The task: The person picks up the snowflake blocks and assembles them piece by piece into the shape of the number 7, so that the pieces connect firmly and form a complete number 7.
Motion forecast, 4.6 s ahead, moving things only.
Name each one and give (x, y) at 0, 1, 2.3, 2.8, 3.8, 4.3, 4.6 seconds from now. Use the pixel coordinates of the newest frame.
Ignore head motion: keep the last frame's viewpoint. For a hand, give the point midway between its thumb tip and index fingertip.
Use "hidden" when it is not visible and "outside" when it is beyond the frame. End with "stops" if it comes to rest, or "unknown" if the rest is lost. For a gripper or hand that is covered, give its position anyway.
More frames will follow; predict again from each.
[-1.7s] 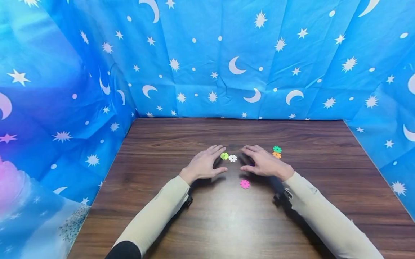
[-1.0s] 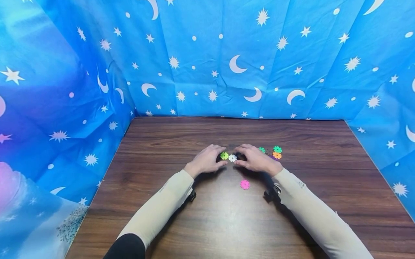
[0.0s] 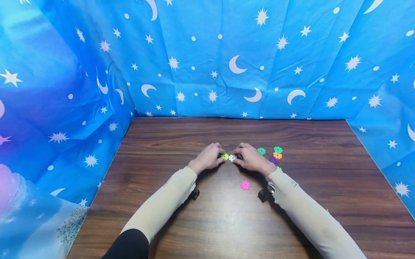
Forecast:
yellow-green snowflake block: (225, 156) (221, 159) (221, 154) (222, 148) stops
white snowflake block: (233, 158) (232, 158) (233, 150) (232, 144) (228, 142) stops
left hand: (229, 156) (226, 159) (226, 151) (225, 146) stops
right hand: (234, 157) (235, 155) (236, 148) (236, 141) (232, 139) stops

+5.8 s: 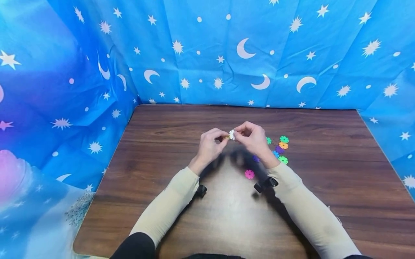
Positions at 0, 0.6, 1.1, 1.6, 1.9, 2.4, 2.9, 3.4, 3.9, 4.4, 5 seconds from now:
yellow-green snowflake block: (228, 137) (230, 138) (228, 137) (229, 138) (230, 139) (228, 138) (226, 138) (225, 137) (225, 139) (225, 146) (227, 144)
white snowflake block: (232, 135) (234, 135) (232, 136) (233, 137) (234, 137) (233, 137) (230, 136) (229, 136) (231, 138) (230, 145) (232, 143)
left hand: (231, 137) (233, 137) (231, 137) (233, 138) (233, 139) (231, 138) (229, 138) (228, 137) (228, 139) (228, 146) (230, 144)
right hand: (237, 132) (239, 133) (238, 134) (238, 134) (240, 135) (247, 134) (255, 138) (261, 140) (263, 144) (262, 150) (262, 147)

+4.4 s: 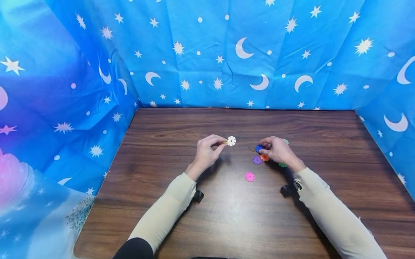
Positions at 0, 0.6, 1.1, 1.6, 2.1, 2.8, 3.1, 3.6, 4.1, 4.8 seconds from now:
dark blue snowflake block: (259, 149) (260, 146) (260, 145) (258, 141) (255, 136) (248, 134) (246, 133) (242, 134) stops
right hand: (262, 147) (262, 145) (263, 144) (261, 137) (257, 133) (252, 131) (250, 130) (247, 131) stops

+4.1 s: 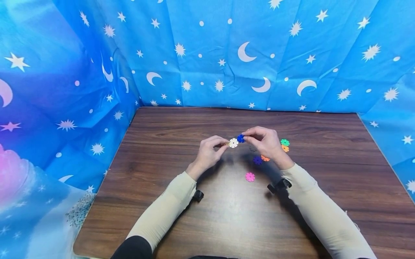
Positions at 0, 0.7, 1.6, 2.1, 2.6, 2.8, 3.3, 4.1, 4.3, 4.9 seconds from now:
right hand: (246, 136) (246, 136) (246, 137) (247, 137) (248, 137) (250, 136) (254, 136) (255, 144) (255, 146) (256, 147)

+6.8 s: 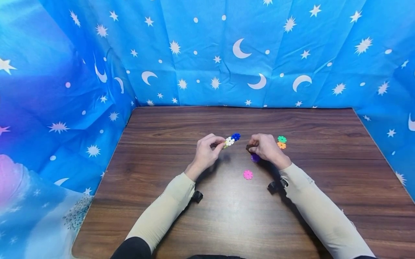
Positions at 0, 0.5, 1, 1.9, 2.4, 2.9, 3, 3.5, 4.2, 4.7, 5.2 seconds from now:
brown snowflake block: (249, 147) (247, 145) (248, 137) (246, 132) (244, 131) (243, 132) stops
right hand: (252, 148) (249, 145) (250, 136) (248, 129) (247, 129) (245, 129) (245, 130) (245, 131) (243, 131) (245, 131) (246, 131)

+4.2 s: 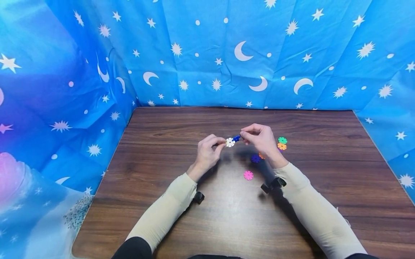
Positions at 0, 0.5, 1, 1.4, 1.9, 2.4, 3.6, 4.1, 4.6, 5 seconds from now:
right hand: (244, 132) (246, 132) (247, 132) (251, 130) (258, 131) (262, 132) (266, 140) stops

